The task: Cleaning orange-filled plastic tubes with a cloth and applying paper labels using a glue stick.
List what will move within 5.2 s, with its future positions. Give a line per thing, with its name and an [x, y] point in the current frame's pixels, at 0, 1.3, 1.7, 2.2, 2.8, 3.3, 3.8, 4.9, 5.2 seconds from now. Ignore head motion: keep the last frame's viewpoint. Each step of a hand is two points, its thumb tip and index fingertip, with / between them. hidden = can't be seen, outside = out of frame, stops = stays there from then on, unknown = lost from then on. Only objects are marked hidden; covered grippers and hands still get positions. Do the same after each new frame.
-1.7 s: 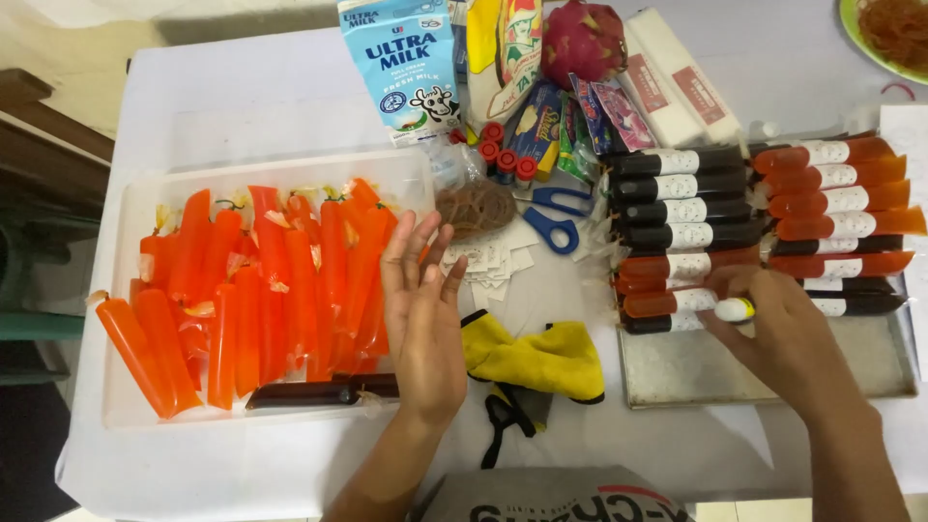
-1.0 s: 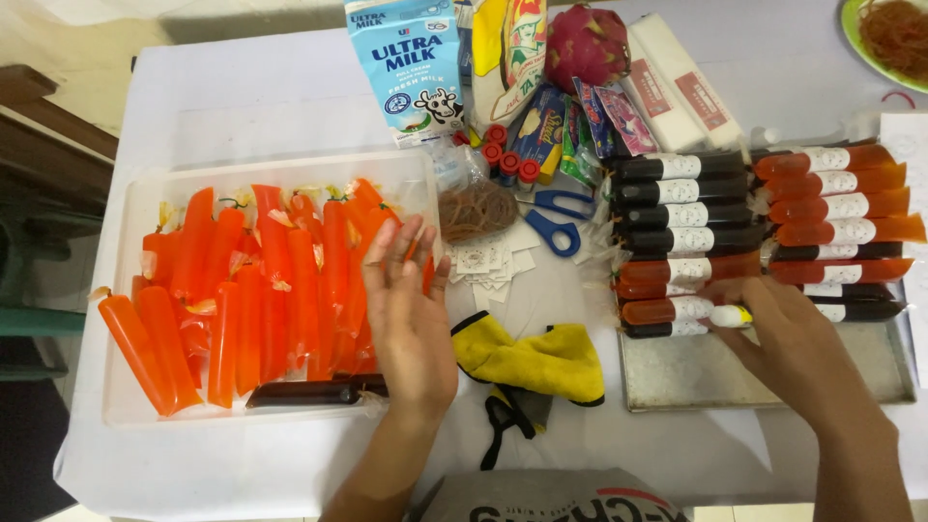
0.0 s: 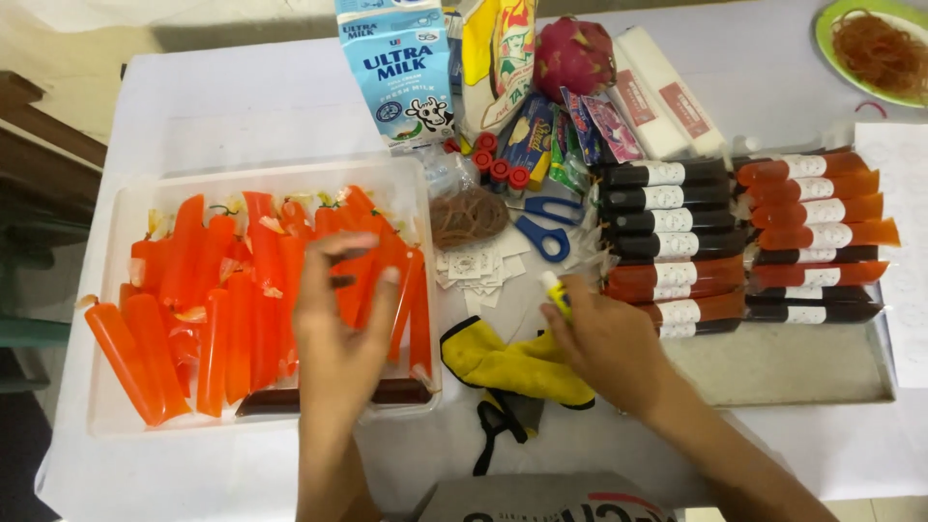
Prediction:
yellow and grey cloth: [518, 371] [496, 366] [517, 366] [530, 373] [533, 402] [567, 407] [613, 394] [541, 349] [546, 362]
glue stick: [557, 294] [526, 304] stops
orange-filled plastic tube: [397, 302] [408, 295] [407, 300] [386, 291] [434, 308] [465, 348] [497, 379] [507, 384] [507, 376]
left hand: [387, 271]/[367, 241] [420, 299]/[396, 288] [416, 295]/[393, 282] [389, 286]/[394, 266] [429, 310]/[456, 288] [458, 346]/[506, 305] [487, 377]/[548, 370] [504, 375]/[540, 379] [503, 362]/[523, 389]
right hand: [538, 314]/[556, 293] [513, 382]/[498, 372] [517, 424]/[524, 394] [538, 350]/[507, 288] [506, 385]/[524, 369] [593, 382]/[636, 383] [700, 367]/[663, 366] [559, 390]/[555, 345] [561, 363]/[549, 336]

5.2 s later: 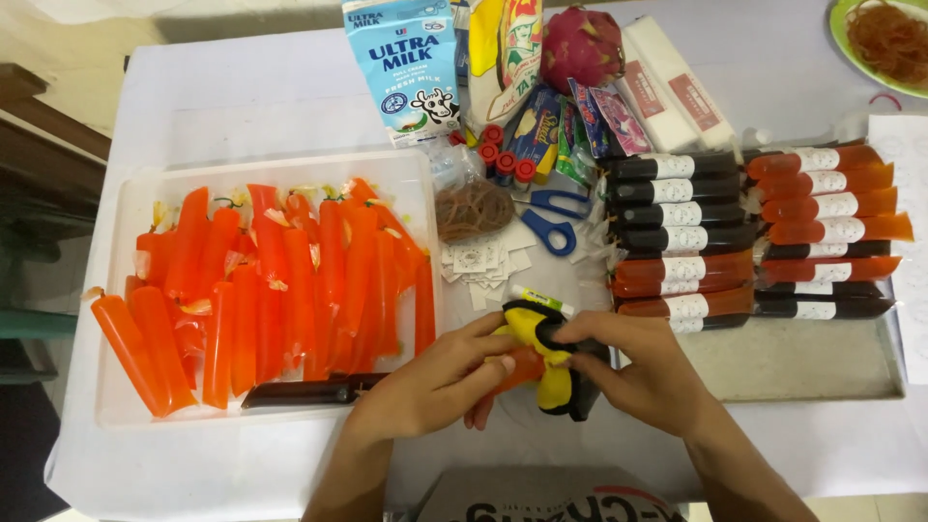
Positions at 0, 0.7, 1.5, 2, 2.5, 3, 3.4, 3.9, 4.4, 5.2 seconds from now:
yellow and grey cloth: [554, 358] [554, 363] [553, 361] [558, 356] [575, 352] [578, 337] [553, 360] [570, 354] [607, 325] [595, 352]
orange-filled plastic tube: [513, 371] [512, 363] [509, 367] [511, 368] [509, 375] [501, 370] [543, 356] [550, 362] [578, 333] [618, 317]
left hand: [510, 358]/[530, 385] [508, 355]/[527, 374] [510, 350]/[544, 347] [511, 352]/[545, 353] [513, 360]/[490, 417] [502, 351]/[540, 350] [534, 352]/[522, 325] [548, 367]/[540, 298] [551, 385]/[561, 292] [559, 387]/[552, 358]
right hand: [567, 359]/[556, 331] [555, 339]/[551, 330] [572, 337]/[563, 331] [586, 332]/[574, 327] [606, 346]/[604, 331] [629, 308]/[611, 293] [570, 383]/[569, 311] [573, 365]/[554, 320] [637, 316]/[602, 288] [623, 335]/[569, 320]

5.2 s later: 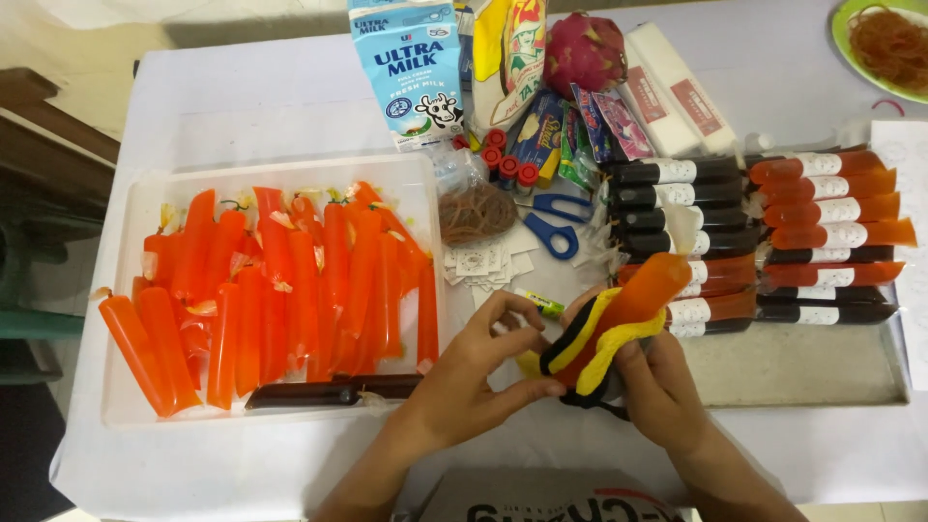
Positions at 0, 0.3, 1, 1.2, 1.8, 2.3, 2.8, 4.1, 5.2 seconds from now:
yellow and grey cloth: [597, 352] [596, 368] [562, 359] [556, 350] [542, 357] [549, 364] [536, 380] [510, 381] [550, 380]
glue stick: [542, 304] [542, 304] [542, 304] [542, 304] [542, 304] [542, 304] [542, 304] [542, 304] [518, 235]
orange-filled plastic tube: [621, 318] [616, 327] [580, 300] [584, 296] [569, 297] [529, 312] [492, 314] [378, 283] [422, 283]
left hand: [561, 387]/[555, 358] [531, 351]/[561, 345] [555, 364]/[579, 344] [540, 359]/[539, 380] [534, 368]/[551, 346] [522, 337]/[536, 275] [487, 314]/[515, 301] [344, 283]/[378, 246] [387, 268]/[425, 239]
right hand: [625, 335]/[572, 321] [631, 340]/[575, 329] [557, 339]/[557, 306] [574, 328]/[562, 317] [556, 335]/[533, 313] [545, 341]/[521, 319] [529, 367]/[515, 335] [492, 411]/[479, 341] [509, 285]/[508, 257]

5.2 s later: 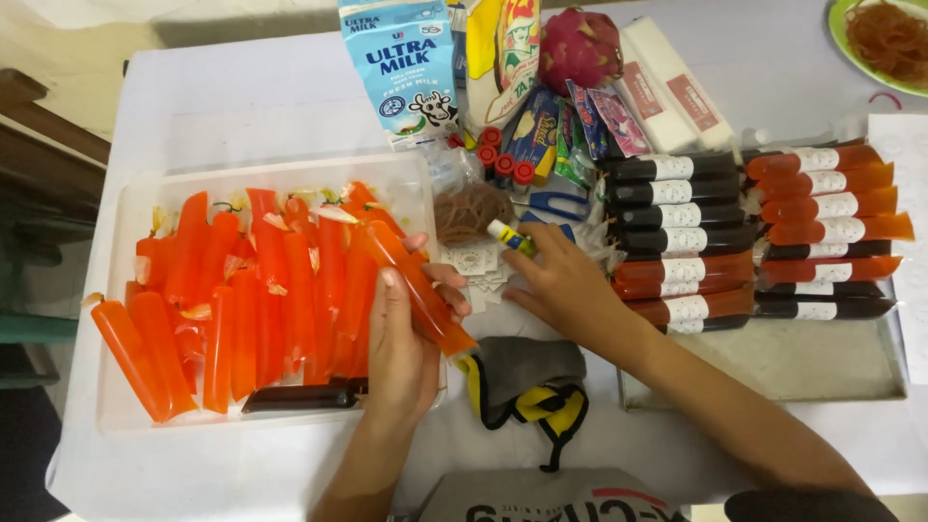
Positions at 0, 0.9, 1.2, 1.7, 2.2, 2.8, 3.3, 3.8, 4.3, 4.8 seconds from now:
glue stick: [513, 239] [556, 233] [604, 283] [613, 290] [598, 248] [592, 260] [589, 234] [582, 291] [554, 284] [540, 297]
orange-filled plastic tube: [418, 287] [441, 311] [473, 316] [470, 324] [485, 315] [487, 320] [480, 319] [478, 313] [502, 330] [491, 328]
white paper label: hidden hidden [549, 298] [553, 310] [542, 307] [547, 299] [530, 291] [523, 284] [565, 335] [556, 329]
left hand: [382, 273]/[420, 242] [485, 297]/[489, 260] [510, 296]/[532, 263] [520, 313]/[538, 273] [532, 311]/[537, 302] [532, 301]/[543, 290] [519, 295]/[517, 280] [521, 294]/[520, 285] [557, 338]/[572, 332] [547, 329]/[559, 320]
right hand: [506, 286]/[505, 258] [554, 271]/[558, 270] [576, 303]/[586, 287] [577, 318]/[592, 313] [568, 312]/[572, 278] [569, 294]/[572, 299] [579, 279]/[568, 260] [589, 311]/[579, 271] [587, 303]/[579, 289] [569, 304]/[536, 282]

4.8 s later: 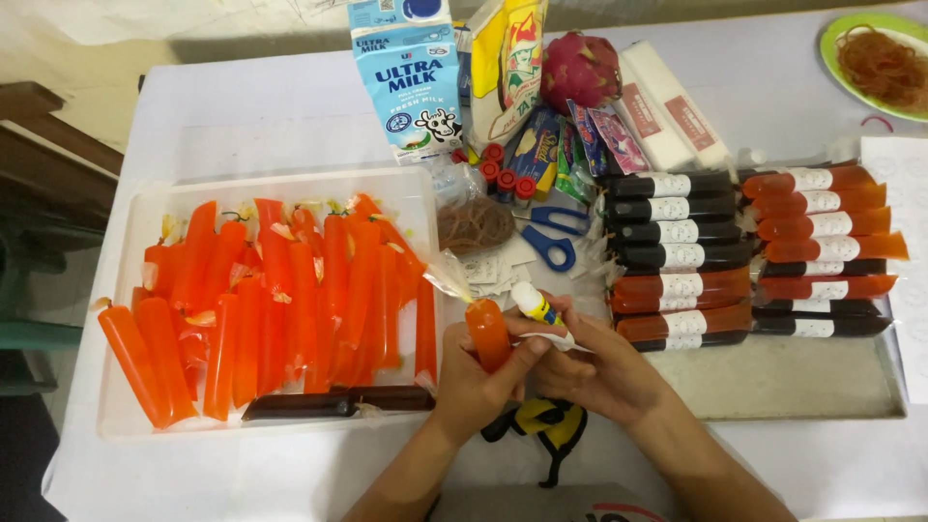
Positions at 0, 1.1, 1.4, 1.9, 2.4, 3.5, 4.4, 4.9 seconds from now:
glue stick: [538, 307] [534, 298] [581, 276] [575, 331] [581, 328] [571, 343] [586, 318] [576, 337]
orange-filled plastic tube: [490, 338] [489, 332] [476, 330] [484, 328] [499, 338] [505, 340] [534, 364] [490, 330]
white paper label: [554, 339] [553, 330] [531, 309] [526, 301] [535, 302] stops
left hand: [544, 339]/[556, 331] [540, 331]/[552, 322] [524, 314]/[530, 317] [530, 316]/[542, 285] [535, 326]/[540, 285] [540, 329]/[545, 285] [558, 356]/[548, 313] [532, 326]/[538, 297]
right hand: [567, 316]/[534, 293] [554, 327]/[554, 310] [597, 303]/[587, 257] [561, 345]/[578, 312] [564, 337]/[580, 310] [548, 348]/[564, 321] [562, 326]/[583, 300] [553, 343]/[568, 319]

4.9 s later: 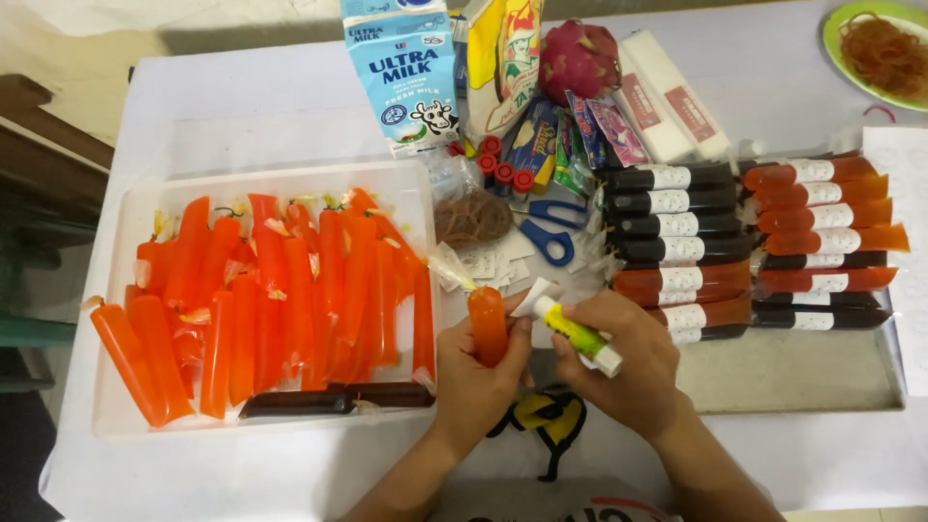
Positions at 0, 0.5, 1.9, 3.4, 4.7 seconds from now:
glue stick: [576, 334] [593, 316] [561, 333] [590, 322] [570, 332]
left hand: [531, 322]/[537, 292] [530, 321]/[538, 291] [522, 314]/[529, 277] [514, 316]/[524, 299] [527, 318]/[537, 298]
right hand: [553, 339]/[568, 315] [566, 319]/[591, 293] [539, 337]/[555, 315] [566, 325]/[587, 300] [547, 333]/[565, 314]

